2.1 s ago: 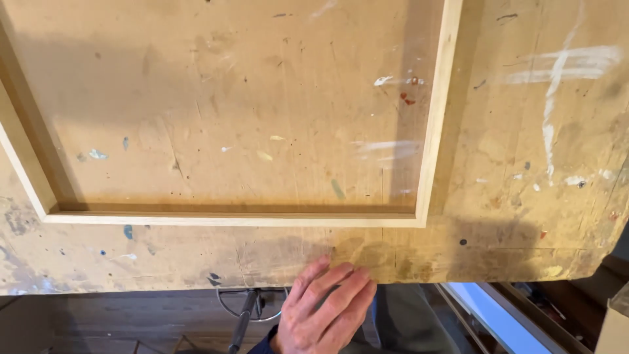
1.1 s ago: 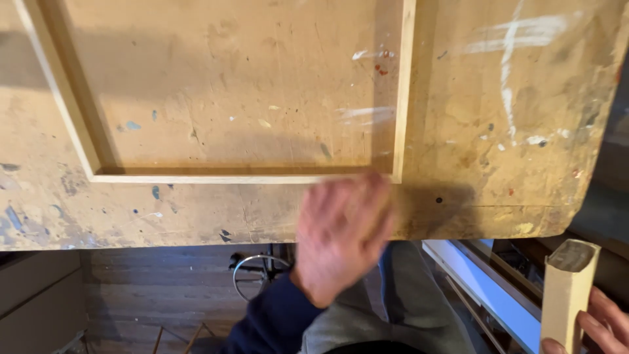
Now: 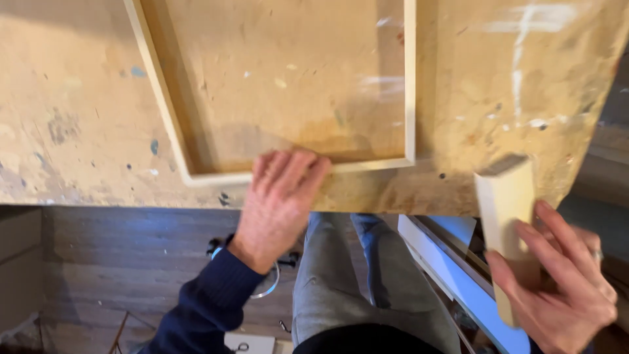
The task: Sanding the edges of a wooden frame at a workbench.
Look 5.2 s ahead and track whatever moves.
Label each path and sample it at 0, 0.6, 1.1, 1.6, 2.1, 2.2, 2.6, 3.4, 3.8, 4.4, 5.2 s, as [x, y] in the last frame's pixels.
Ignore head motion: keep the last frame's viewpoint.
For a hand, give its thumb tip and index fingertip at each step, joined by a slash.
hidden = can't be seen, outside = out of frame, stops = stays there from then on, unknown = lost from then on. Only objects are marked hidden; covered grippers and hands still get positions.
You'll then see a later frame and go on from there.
light wooden frame: [283, 84] [283, 111] [290, 112] [286, 108] [279, 107] [283, 107] [284, 107] [289, 105] [278, 104] [280, 103] [287, 106]
sandpaper-wrapped sanding block: [511, 236] [402, 161] [419, 165] [410, 170] [388, 174] [411, 171] [392, 164] [409, 158] [384, 175] [384, 172] [402, 155]
left hand: [305, 185]/[325, 159] [327, 188]/[332, 168] [328, 192]/[334, 171] [325, 190]/[333, 168] stops
right hand: [492, 255]/[522, 228] [401, 192]/[395, 163] [407, 192]/[399, 166] [396, 199]/[389, 175] [389, 199]/[380, 189] [397, 206]/[392, 181] [396, 184]/[392, 167] [397, 187]/[386, 173] [391, 195]/[383, 171] [394, 192]/[387, 166] [396, 186]/[396, 164]

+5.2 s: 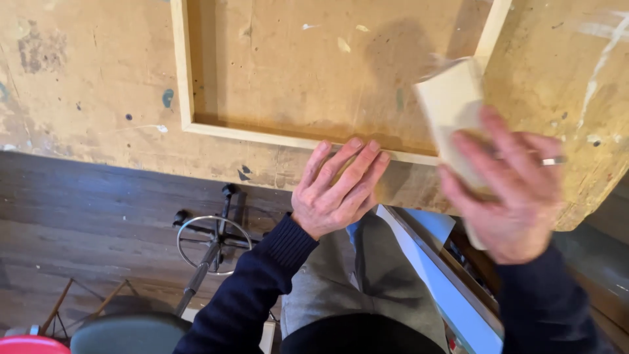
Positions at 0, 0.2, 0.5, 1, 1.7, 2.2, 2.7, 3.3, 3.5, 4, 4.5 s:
sandpaper-wrapped sanding block: [464, 148] [478, 168] [478, 166] [447, 174] [474, 165] [436, 165] [466, 146] [476, 154] [464, 173] [443, 160] [481, 156]
right hand: [446, 179]/[459, 156] [446, 191]/[452, 169] [447, 195]/[457, 166] [442, 196]/[439, 184] [446, 190]/[450, 168] [435, 188]/[441, 161] [448, 178]/[457, 156] [456, 180]/[452, 170] [442, 192]/[444, 167] [446, 185]/[452, 155] [456, 184]/[462, 157]

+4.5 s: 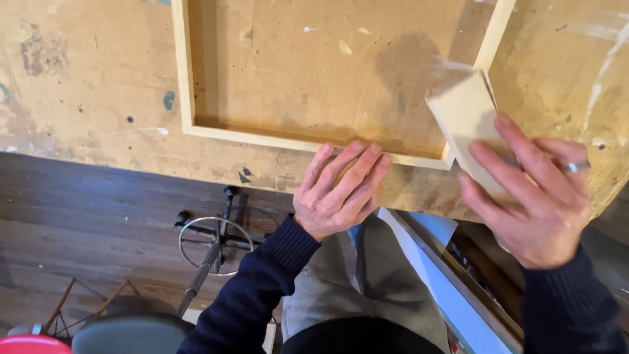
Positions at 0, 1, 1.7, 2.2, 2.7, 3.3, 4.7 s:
sandpaper-wrapped sanding block: [482, 157] [449, 165] [457, 177] [451, 154] [472, 172] [471, 171] [444, 164]
right hand: [457, 185]/[463, 158] [447, 189]/[459, 159] [437, 204]/[447, 173] [446, 178]/[456, 148] [442, 196]/[450, 170] [446, 196]/[454, 167] [453, 188]/[451, 170]

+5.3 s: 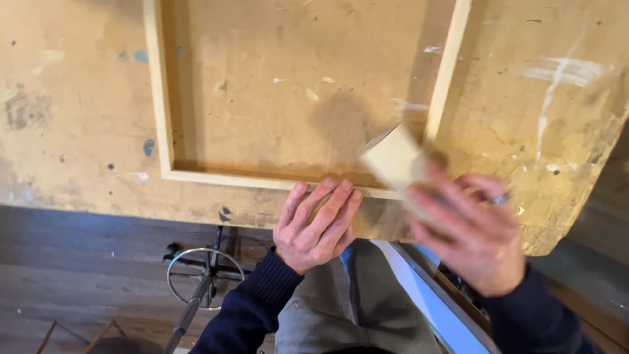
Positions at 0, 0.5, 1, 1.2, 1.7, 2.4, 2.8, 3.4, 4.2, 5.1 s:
light wooden frame: [300, 91] [306, 96] [300, 95] [304, 98] [309, 98] [305, 99] [303, 100] [302, 99] [306, 106] [310, 106]
sandpaper-wrapped sanding block: [426, 193] [456, 197] [425, 212] [426, 185] [455, 194] [425, 189] [445, 204] [431, 203] [434, 187] [445, 191]
right hand: [434, 217]/[430, 198] [434, 224]/[426, 213] [420, 231]/[414, 230] [429, 213]/[430, 197] [432, 220]/[428, 204] [423, 213]/[430, 195] [420, 228]/[417, 218] [412, 221]/[420, 202] [424, 215]/[432, 196] [420, 215]/[433, 188]

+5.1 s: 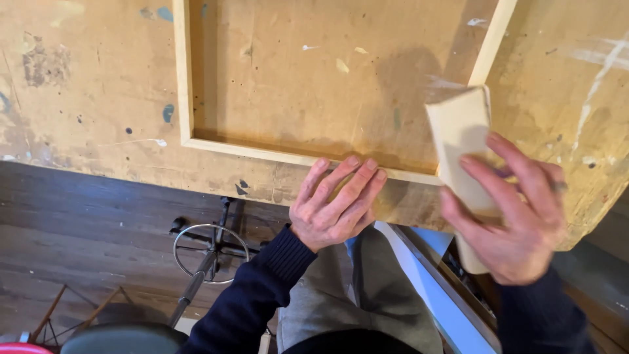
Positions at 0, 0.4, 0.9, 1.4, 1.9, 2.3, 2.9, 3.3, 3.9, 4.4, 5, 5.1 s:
light wooden frame: [332, 82] [326, 80] [335, 81] [321, 78] [323, 80] [323, 80] [323, 80] [323, 80] [377, 40] [299, 69] [293, 90] [293, 90]
sandpaper-wrapped sanding block: [470, 177] [435, 188] [477, 183] [446, 209] [555, 291] [537, 293] [536, 289] [540, 286] [604, 299] [545, 255] [495, 201] [483, 185]
left hand: [360, 193]/[378, 172] [362, 193]/[380, 172] [360, 191]/[378, 170] [360, 194]/[377, 173] [397, 226]/[414, 207] [433, 231]/[449, 198] [422, 225]/[435, 196] [475, 157]/[463, 112] [504, 113]/[540, 68] [326, 180]/[347, 151] [379, 203]/[398, 184] [380, 204]/[399, 185]
right hand: [440, 202]/[458, 174] [431, 206]/[448, 176] [445, 204]/[455, 181] [444, 231]/[449, 222] [530, 311]/[563, 305] [515, 310]/[552, 295] [514, 309]/[550, 295] [519, 300]/[555, 290] [582, 314]/[623, 297] [522, 269]/[557, 247] [464, 220]/[473, 199] [456, 215]/[466, 193]

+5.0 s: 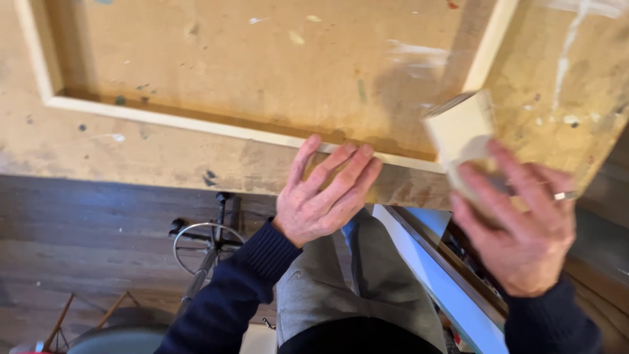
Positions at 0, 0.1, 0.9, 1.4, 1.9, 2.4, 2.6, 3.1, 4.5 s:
light wooden frame: [263, 69] [263, 69] [273, 67] [259, 65] [268, 45] [281, 43] [262, 49] [262, 61] [270, 66]
sandpaper-wrapped sanding block: [479, 169] [465, 153] [483, 174] [450, 181] [442, 170] [493, 165] [469, 190] [447, 175] [475, 163]
right hand: [449, 193]/[455, 169] [440, 188]/[447, 162] [449, 193]/[452, 172] [436, 198]/[446, 175] [439, 196]/[441, 181] [450, 193]/[463, 168] [446, 208]/[456, 185] [441, 197]/[447, 179] [446, 194]/[459, 166]

